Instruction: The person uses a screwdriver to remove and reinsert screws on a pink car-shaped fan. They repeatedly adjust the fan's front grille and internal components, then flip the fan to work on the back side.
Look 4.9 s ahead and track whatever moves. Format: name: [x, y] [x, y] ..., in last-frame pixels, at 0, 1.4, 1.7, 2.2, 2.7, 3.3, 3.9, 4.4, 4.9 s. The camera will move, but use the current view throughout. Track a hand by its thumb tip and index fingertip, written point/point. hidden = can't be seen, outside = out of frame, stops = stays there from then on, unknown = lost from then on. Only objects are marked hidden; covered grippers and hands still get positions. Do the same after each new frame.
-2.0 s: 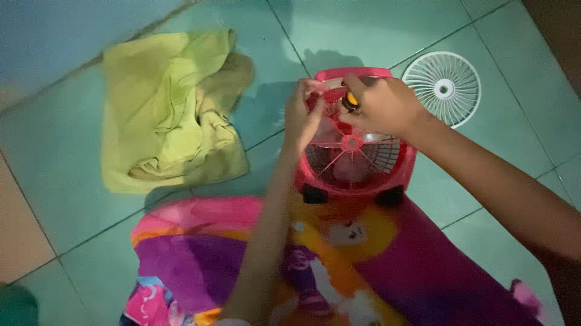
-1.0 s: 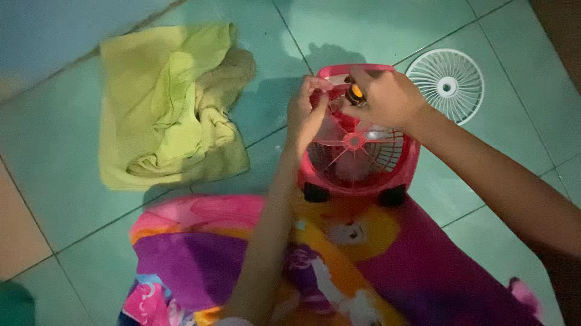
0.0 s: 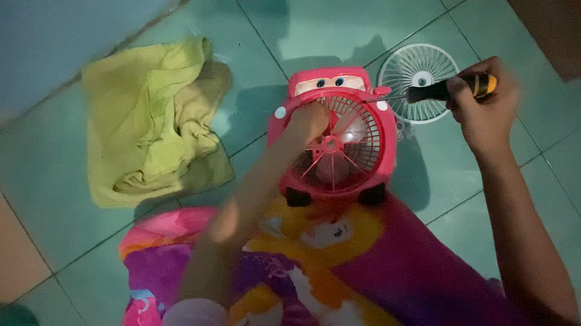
black and yellow screwdriver: [438, 91] [430, 94] [429, 96] [429, 95] [432, 97] [433, 96] [434, 97] [436, 97] [431, 110]
left hand: [322, 114]/[320, 115] [323, 116]/[324, 116] [329, 108]/[328, 109] [325, 108]/[324, 112] [322, 113]/[322, 114] [323, 112]/[321, 113] [320, 117]/[321, 118] [307, 122]/[305, 118] [319, 129]/[320, 126]
right hand: [454, 83]/[461, 84] [444, 85]/[454, 88] [445, 87]/[454, 89] [445, 87]/[455, 90] [446, 88]/[456, 89] [452, 88]/[460, 91] [453, 90]/[458, 93] [457, 87]/[463, 92] [455, 110]/[448, 125]

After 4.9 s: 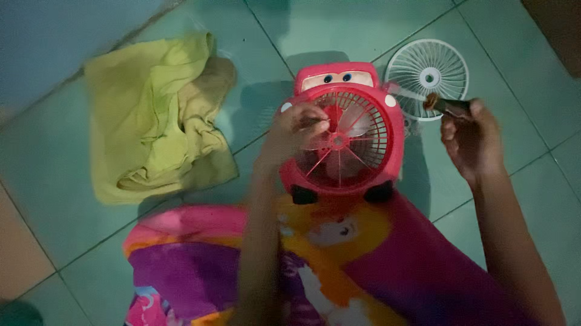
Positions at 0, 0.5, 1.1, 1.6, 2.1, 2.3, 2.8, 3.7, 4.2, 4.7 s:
pink car-shaped fan: [339, 134] [339, 134] [339, 134] [339, 134] [339, 134] [339, 134] [339, 134] [316, 127] stops
black and yellow screwdriver: [443, 105] [458, 152] [451, 144] [437, 153] [462, 164] stops
small metal screw: hidden [359, 137] [368, 141] [370, 148] [373, 153] [380, 156] [393, 162] hidden hidden hidden
left hand: [325, 124]/[326, 121] [350, 138]/[354, 132] [364, 145]/[361, 144] [363, 153]/[365, 146] [368, 158]/[369, 150] [371, 160]/[372, 155] [387, 163]/[386, 155] [269, 126]/[253, 117] stops
right hand: [468, 105]/[460, 121] [434, 146]/[450, 160] [425, 137]/[445, 155] [415, 145]/[437, 148] [404, 163]/[398, 154] [387, 158]/[380, 162] [397, 162]/[396, 162] [387, 123]/[390, 117] [386, 126]/[384, 123] [398, 119]/[400, 111]

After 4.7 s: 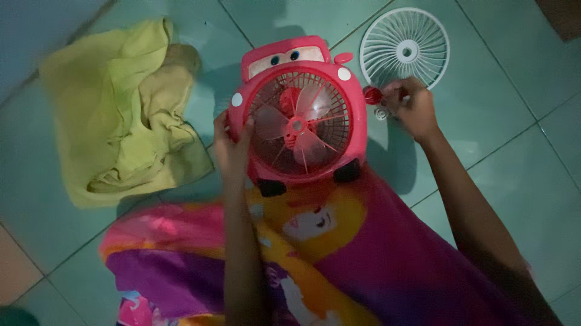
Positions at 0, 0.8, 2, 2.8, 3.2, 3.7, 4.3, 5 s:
pink car-shaped fan: [297, 118] [294, 116] [297, 117] [301, 122] [301, 121] [311, 119] stops
black and yellow screwdriver: [447, 153] [447, 153] [447, 153] [432, 150] [454, 138] [375, 130] [325, 165] [359, 159]
left hand: [250, 121]/[230, 109] [247, 121]/[229, 111] [250, 121]/[224, 109] [257, 124]/[215, 112] [254, 127]/[236, 110] [260, 120]/[244, 111] [254, 128]/[242, 117] [255, 127]/[239, 118]
right hand: [386, 101]/[388, 91] [367, 104]/[374, 93] [372, 103]/[373, 95] [424, 160]/[438, 141] [441, 135]/[453, 133] [413, 112]/[418, 106] [359, 150]/[373, 122] [385, 141]/[406, 127]

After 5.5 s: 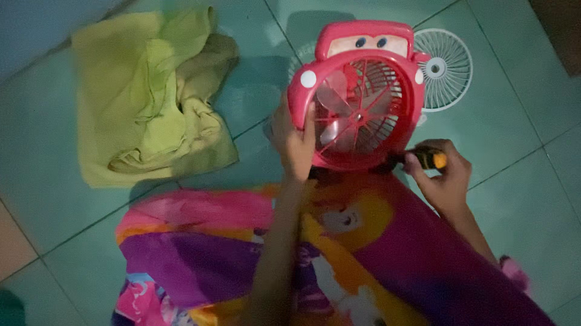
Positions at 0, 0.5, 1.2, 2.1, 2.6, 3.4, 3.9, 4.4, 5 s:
pink car-shaped fan: [356, 102] [339, 90] [347, 91] [342, 85] [336, 86] stops
black and yellow screwdriver: [415, 158] [412, 144] [381, 148] [364, 104] [347, 90] hidden hidden hidden [323, 100]
left hand: [311, 104]/[294, 89] [291, 96]/[265, 85] [298, 97]/[275, 84] [305, 90]/[276, 79] [300, 104]/[270, 99] [310, 123]/[279, 123] [309, 120]/[278, 122] [304, 115]/[272, 110] [343, 115]/[331, 107]
right hand: [409, 156]/[422, 148] [414, 143]/[426, 134] [377, 153]/[396, 140] [351, 109]/[366, 94] [332, 98]/[345, 67] [322, 95]/[328, 85] [322, 97]/[334, 59] [333, 107]/[327, 94] [351, 117]/[320, 109]

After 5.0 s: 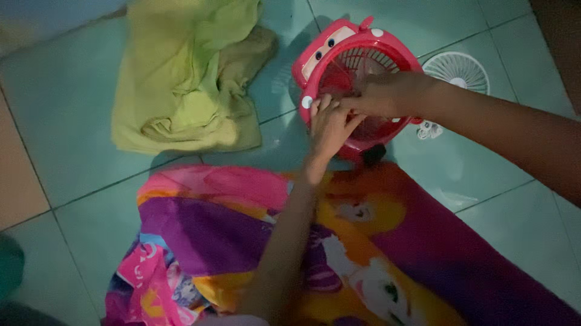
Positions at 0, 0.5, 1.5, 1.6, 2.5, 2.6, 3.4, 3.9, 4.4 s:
black and yellow screwdriver: [354, 94] [354, 93] [354, 92] [355, 95] [352, 104] [348, 109] [348, 105] [357, 100] hidden
left hand: [364, 116]/[354, 108] [358, 118]/[349, 113] [353, 117]/[355, 85] [357, 117]/[355, 86] [361, 114]/[348, 105] [358, 116]/[347, 105] [357, 111]/[352, 102] [360, 109]/[353, 96] [363, 115]/[350, 99]
right hand: [373, 116]/[345, 107] [357, 100]/[374, 83] [361, 116]/[346, 105] [370, 117]/[351, 106] [345, 95]/[363, 89] [351, 102]/[372, 103] [356, 107]/[341, 98] [352, 108]/[344, 84] [354, 111]/[356, 98]

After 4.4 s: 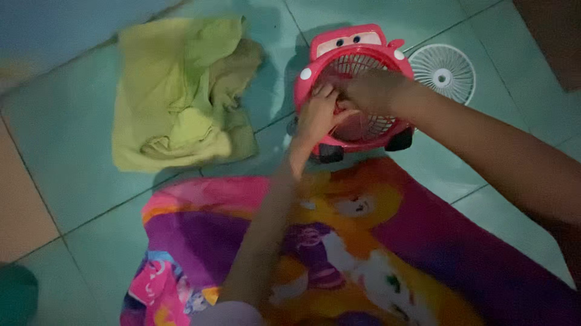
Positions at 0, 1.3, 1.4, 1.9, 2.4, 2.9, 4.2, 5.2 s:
pink car-shaped fan: [354, 93] [358, 94] [355, 95] [360, 91] [358, 96] [353, 93] [361, 95] [361, 103]
black and yellow screwdriver: hidden hidden hidden hidden [343, 96] [339, 105] [343, 94] [346, 113]
left hand: [354, 111]/[340, 95] [359, 117]/[339, 96] [354, 119]/[337, 100] [343, 107]/[338, 87] [353, 114]/[338, 91] [347, 113]/[344, 91] [353, 116]/[351, 101] [323, 107]/[312, 106]
right hand: [344, 107]/[345, 94] [351, 109]/[343, 93] [348, 107]/[337, 89] [339, 114]/[324, 101] [344, 105]/[355, 89] [356, 106]/[328, 98] [360, 116]/[335, 100] [344, 124]/[350, 91]

